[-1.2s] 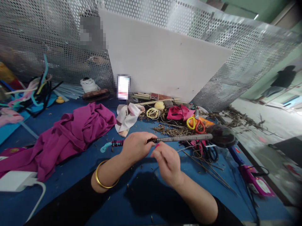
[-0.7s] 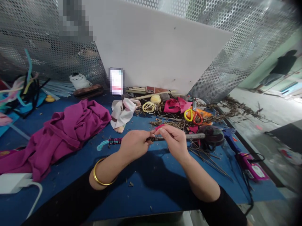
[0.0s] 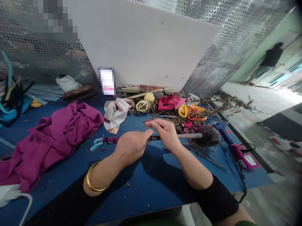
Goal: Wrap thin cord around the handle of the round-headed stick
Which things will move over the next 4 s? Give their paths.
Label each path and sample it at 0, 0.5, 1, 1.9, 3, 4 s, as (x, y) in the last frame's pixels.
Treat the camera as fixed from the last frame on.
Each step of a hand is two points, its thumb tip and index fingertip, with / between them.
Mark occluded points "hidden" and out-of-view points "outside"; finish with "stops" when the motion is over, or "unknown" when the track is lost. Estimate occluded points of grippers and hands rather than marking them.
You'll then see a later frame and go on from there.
round-headed stick: (158, 137) (159, 137) (159, 135) (162, 120) (158, 124) (158, 136)
thin cord: (150, 130) (152, 129) (153, 127) (152, 121) (141, 138) (150, 134)
left hand: (146, 139)/(150, 135) (147, 138)/(152, 136) (145, 136)/(149, 134) (132, 129)/(136, 125) (141, 134)/(146, 128) (143, 140)/(150, 138)
right hand: (151, 123)/(146, 126) (152, 122)/(147, 125) (162, 121)/(159, 127) (195, 110)/(193, 110) (139, 152)/(143, 160) (155, 126)/(152, 134)

